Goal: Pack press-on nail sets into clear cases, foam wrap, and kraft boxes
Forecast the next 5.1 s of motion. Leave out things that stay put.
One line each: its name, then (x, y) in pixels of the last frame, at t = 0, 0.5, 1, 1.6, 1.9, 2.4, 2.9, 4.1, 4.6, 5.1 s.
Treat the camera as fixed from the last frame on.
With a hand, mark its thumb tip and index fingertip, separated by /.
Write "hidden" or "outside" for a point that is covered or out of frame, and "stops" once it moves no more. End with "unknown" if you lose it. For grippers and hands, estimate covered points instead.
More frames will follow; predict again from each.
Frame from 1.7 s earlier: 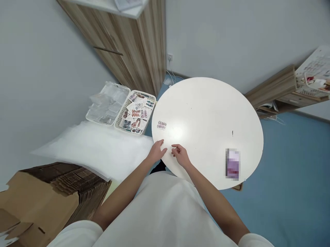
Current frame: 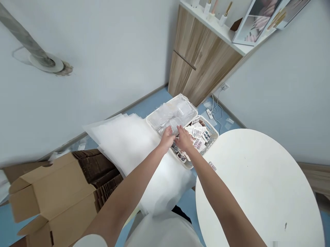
clear hinged plastic case: (174, 126) (175, 125) (173, 128) (212, 187) outside outside outside outside outside outside
left hand: (175, 138)/(171, 125) (175, 132)/(173, 125) (170, 128)/(169, 128) (206, 187)/(200, 168) outside/(254, 235) outside outside outside outside outside
right hand: (177, 139)/(177, 127) (178, 139)/(177, 126) (175, 144)/(173, 131) (218, 196)/(219, 179) outside/(267, 244) outside outside outside outside outside

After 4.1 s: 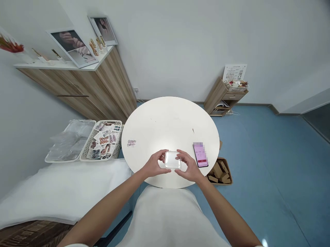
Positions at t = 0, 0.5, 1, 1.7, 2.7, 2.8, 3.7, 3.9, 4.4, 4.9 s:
clear hinged plastic case: (173, 160) (176, 158) (177, 159) (175, 154) (179, 152) (177, 152) (168, 156) (165, 157) (168, 151) (169, 147)
left hand: (170, 170)/(170, 151) (174, 169)/(173, 151) (176, 171)/(174, 152) (176, 169)/(172, 145) (173, 160)/(170, 144) (171, 157)/(171, 149) (161, 162)/(161, 159) (160, 164)/(160, 161) (163, 156)/(163, 153) (165, 154)/(164, 150)
right hand: (177, 170)/(176, 157) (179, 170)/(179, 157) (181, 170)/(181, 158) (179, 165)/(179, 154) (180, 160)/(179, 148) (179, 159)/(178, 148) (178, 154)/(173, 154) (174, 166)/(174, 161) (172, 159)/(173, 154) (172, 156)/(173, 150)

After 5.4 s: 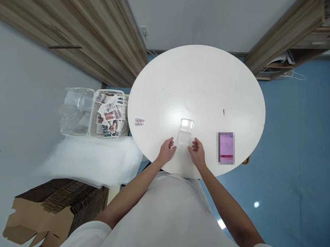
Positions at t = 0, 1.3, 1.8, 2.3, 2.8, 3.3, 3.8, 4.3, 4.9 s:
card of purple press-on nails: (139, 122) (139, 124) (148, 131) (182, 146) (184, 140) (183, 138) (183, 140) (183, 149) (179, 164)
clear hinged plastic case: (185, 132) (185, 132) (185, 132) (185, 132) (185, 134) (184, 133) (184, 134) (184, 144) (181, 156)
left hand: (174, 148)/(173, 139) (136, 128)/(137, 119) (143, 137)/(144, 125) (177, 148)/(181, 139) (178, 147)/(180, 132) (179, 145)/(178, 134) (177, 143)/(178, 138) (178, 149)/(178, 146) (173, 164)/(175, 157)
right hand: (190, 148)/(195, 139) (145, 129)/(145, 118) (153, 138)/(153, 125) (186, 151)/(187, 139) (187, 146)/(189, 134) (187, 146)/(190, 134) (190, 146)/(190, 137) (189, 154)/(190, 146) (191, 155)/(188, 150)

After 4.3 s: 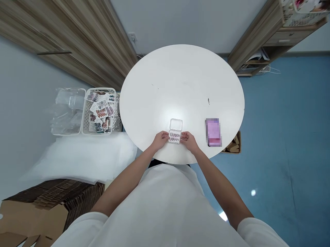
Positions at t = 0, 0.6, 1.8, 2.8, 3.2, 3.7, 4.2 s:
card of purple press-on nails: (175, 137) (170, 147) (169, 152) (188, 152) (195, 147) (195, 149) (181, 149)
clear hinged plastic case: (175, 132) (171, 141) (170, 151) (188, 151) (195, 146) (195, 148) (180, 149)
left hand: (170, 137)/(169, 136) (164, 148)/(166, 143) (160, 153)/(166, 147) (182, 157)/(177, 164) (189, 151)/(185, 157) (192, 162)/(190, 140) (177, 159)/(176, 142)
right hand: (180, 141)/(181, 135) (180, 138)/(178, 135) (179, 156)/(180, 146) (196, 157)/(200, 162) (201, 151)/(205, 156) (201, 151)/(206, 155) (188, 154)/(188, 146)

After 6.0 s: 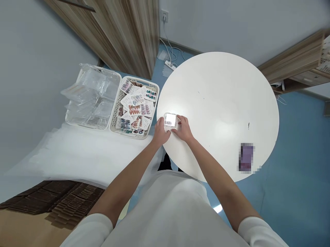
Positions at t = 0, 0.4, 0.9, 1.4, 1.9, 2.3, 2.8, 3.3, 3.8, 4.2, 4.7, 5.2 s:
white foam wrap sheet: hidden hidden hidden (123, 149) (123, 149) (118, 159) (121, 165) (130, 165) (180, 155) (204, 153) (205, 149) (208, 143)
left hand: (169, 131)/(164, 117) (171, 149)/(166, 137) (180, 194)/(175, 180) (147, 198)/(141, 188) (134, 195)/(128, 184) (126, 203)/(127, 194) (110, 200)/(108, 191) (119, 198)/(106, 192) (182, 170)/(170, 158) (205, 163)/(199, 153) unknown
right hand: (172, 130)/(177, 116) (190, 151)/(192, 136) (192, 178)/(186, 170) (164, 185)/(161, 175) (137, 176)/(138, 166) (128, 178)/(131, 172) (132, 212)/(136, 175) (138, 189)/(133, 172) (223, 177)/(217, 165) (238, 171)/(235, 160) (231, 162)/(230, 154) (217, 168)/(219, 159)

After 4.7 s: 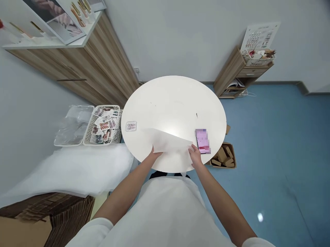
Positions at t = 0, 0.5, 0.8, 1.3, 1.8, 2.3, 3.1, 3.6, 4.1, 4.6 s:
card of purple press-on nails: (131, 126) (131, 126) (131, 126) (131, 126) (131, 126) (131, 126) (131, 126) (133, 126) (156, 145) (168, 149)
clear hinged plastic case: (131, 126) (131, 126) (131, 126) (131, 126) (131, 126) (131, 126) (131, 126) (133, 126) (156, 145) (168, 149)
white foam wrap sheet: (171, 146) (171, 139) (171, 139) (176, 131) (175, 129) (173, 129) (170, 130) stops
right hand: (189, 148)/(192, 144) (177, 157)/(180, 150) (178, 154)/(177, 148) (178, 126)/(178, 120) (163, 117)/(164, 113) (171, 127)/(174, 117) (162, 152)/(166, 137) unknown

